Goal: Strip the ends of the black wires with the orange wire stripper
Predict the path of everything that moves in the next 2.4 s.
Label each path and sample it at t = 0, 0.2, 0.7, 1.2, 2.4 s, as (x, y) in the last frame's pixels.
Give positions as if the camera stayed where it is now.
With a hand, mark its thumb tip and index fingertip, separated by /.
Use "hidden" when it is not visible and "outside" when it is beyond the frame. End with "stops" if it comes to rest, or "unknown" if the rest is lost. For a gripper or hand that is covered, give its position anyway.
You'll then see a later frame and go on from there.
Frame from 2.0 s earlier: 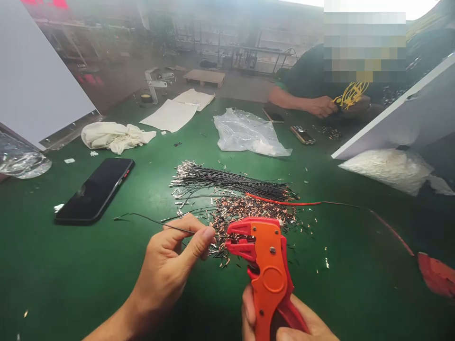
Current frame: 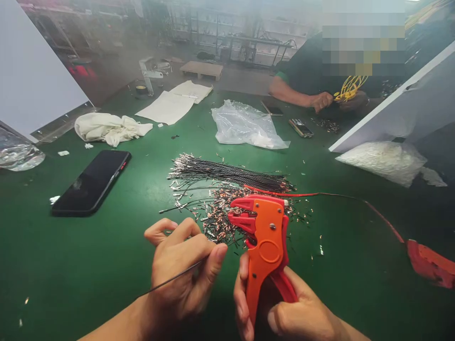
orange wire stripper: (267, 244) (261, 247) (267, 234) (268, 241) (254, 246)
thin black wire: (174, 278) (172, 283) (172, 299) (180, 260) (176, 277)
left hand: (214, 245)/(213, 271) (214, 246)/(211, 273) (222, 254)/(219, 286) (212, 239)/(215, 266) (223, 248)/(218, 282)
right hand: (278, 338)/(245, 282) (272, 340)/(241, 284) (283, 332)/(249, 271) (281, 340)/(245, 267) (252, 274)/(244, 286)

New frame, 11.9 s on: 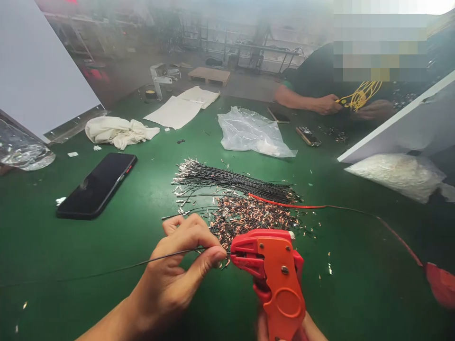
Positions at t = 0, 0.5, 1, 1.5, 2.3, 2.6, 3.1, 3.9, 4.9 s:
orange wire stripper: (282, 288) (279, 283) (299, 256) (304, 244) (298, 255) (290, 253) (280, 248) (312, 225) (316, 222)
thin black wire: (139, 264) (140, 255) (146, 261) (160, 300) (185, 333) (197, 326) (199, 315) (180, 271) (184, 280)
left hand: (218, 246)/(217, 265) (218, 245)/(215, 265) (214, 239)/(215, 255) (237, 272)/(240, 294) (239, 291)/(230, 321) (236, 289)/(227, 319) (230, 281)/(222, 308) (228, 261)/(214, 283) (228, 256)/(219, 277)
right hand: (244, 264)/(232, 269) (261, 281)/(245, 280) (284, 323)/(263, 284) (272, 277)/(267, 258) (266, 281)/(263, 266) (262, 280)/(260, 266) (259, 276)/(259, 271) (286, 245)/(286, 235) (289, 238)/(286, 231)

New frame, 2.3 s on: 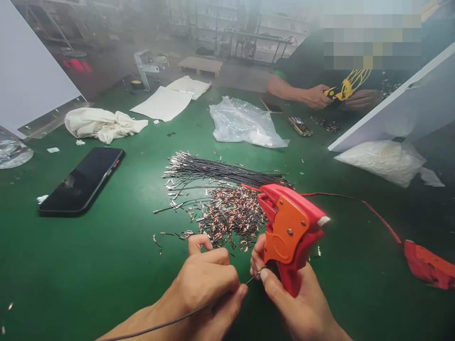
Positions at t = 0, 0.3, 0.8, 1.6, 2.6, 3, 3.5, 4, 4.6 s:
orange wire stripper: (287, 240) (280, 237) (271, 235) (301, 210) (304, 207) (302, 204) (314, 207) (311, 210) (285, 233)
thin black wire: (178, 320) (190, 312) (192, 302) (172, 262) (176, 270) (174, 286) (170, 275) (163, 274) (163, 262)
left hand: (231, 277)/(222, 305) (228, 275)/(219, 303) (223, 269)/(215, 294) (221, 249)/(206, 271) (220, 245)/(212, 265) (226, 255)/(218, 276) (221, 246)/(214, 267) (222, 249)/(214, 268) (242, 253)/(228, 274)
right hand: (257, 265)/(254, 251) (254, 265)/(251, 252) (251, 262)/(251, 257) (276, 231)/(276, 221) (279, 223)/(277, 218) (277, 223)/(276, 218) (289, 222)/(285, 214) (284, 234)/(279, 223) (270, 280)/(248, 259)

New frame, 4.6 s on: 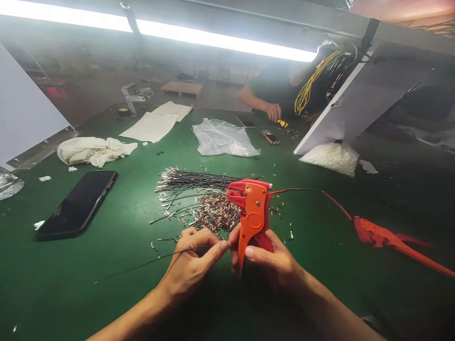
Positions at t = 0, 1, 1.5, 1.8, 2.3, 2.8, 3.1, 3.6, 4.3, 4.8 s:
orange wire stripper: (254, 217) (254, 217) (245, 228) (254, 216) (239, 229) (249, 228) (252, 239) (245, 246) (244, 244) (243, 240)
thin black wire: (164, 257) (141, 255) (135, 282) (254, 298) (249, 305) (141, 291) (137, 286) hidden hidden (193, 276)
left hand: (226, 240)/(219, 261) (193, 228)/(190, 247) (187, 227)/(191, 242) (243, 307)/(232, 308) (251, 310)/(238, 312) (192, 239)/(202, 262) (194, 236)/(202, 269) (209, 250)/(209, 289) (214, 256)/(213, 292) (208, 247)/(208, 275)
right hand: (245, 251)/(231, 242) (247, 247)/(235, 235) (252, 288)/(219, 239) (257, 267)/(233, 223) (256, 290)/(219, 248) (253, 276)/(226, 246) (250, 288)/(225, 255) (238, 295)/(216, 278) (237, 278)/(228, 292) (240, 269)/(230, 284)

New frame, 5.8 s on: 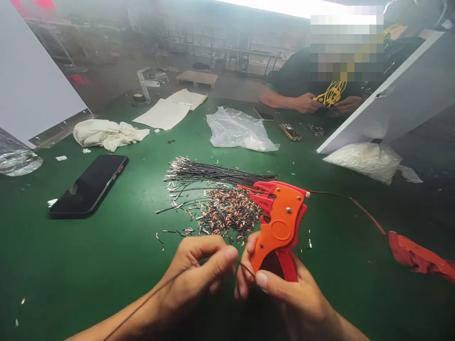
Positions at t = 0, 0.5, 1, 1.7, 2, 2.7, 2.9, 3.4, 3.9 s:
orange wire stripper: (280, 227) (265, 256) (266, 265) (269, 262) (268, 266) (264, 272) (263, 269) (265, 262) (263, 257)
thin black wire: (174, 278) (110, 268) (96, 272) (115, 272) (119, 272) (119, 272) (119, 270) (120, 269) (123, 271)
left hand: (232, 246)/(228, 283) (198, 213)/(195, 238) (188, 207)/(192, 230) (201, 212)/(206, 235) (204, 211)/(210, 235) (209, 222)/(204, 246) (211, 223)/(203, 245) (207, 221)/(207, 244) (206, 211)/(216, 248)
right hand: (260, 274)/(250, 256) (258, 336)/(240, 302) outside/(239, 311) outside/(240, 316) outside/(241, 317) outside/(245, 320) (256, 336)/(250, 325) (261, 318)/(248, 322) (256, 296)/(254, 315)

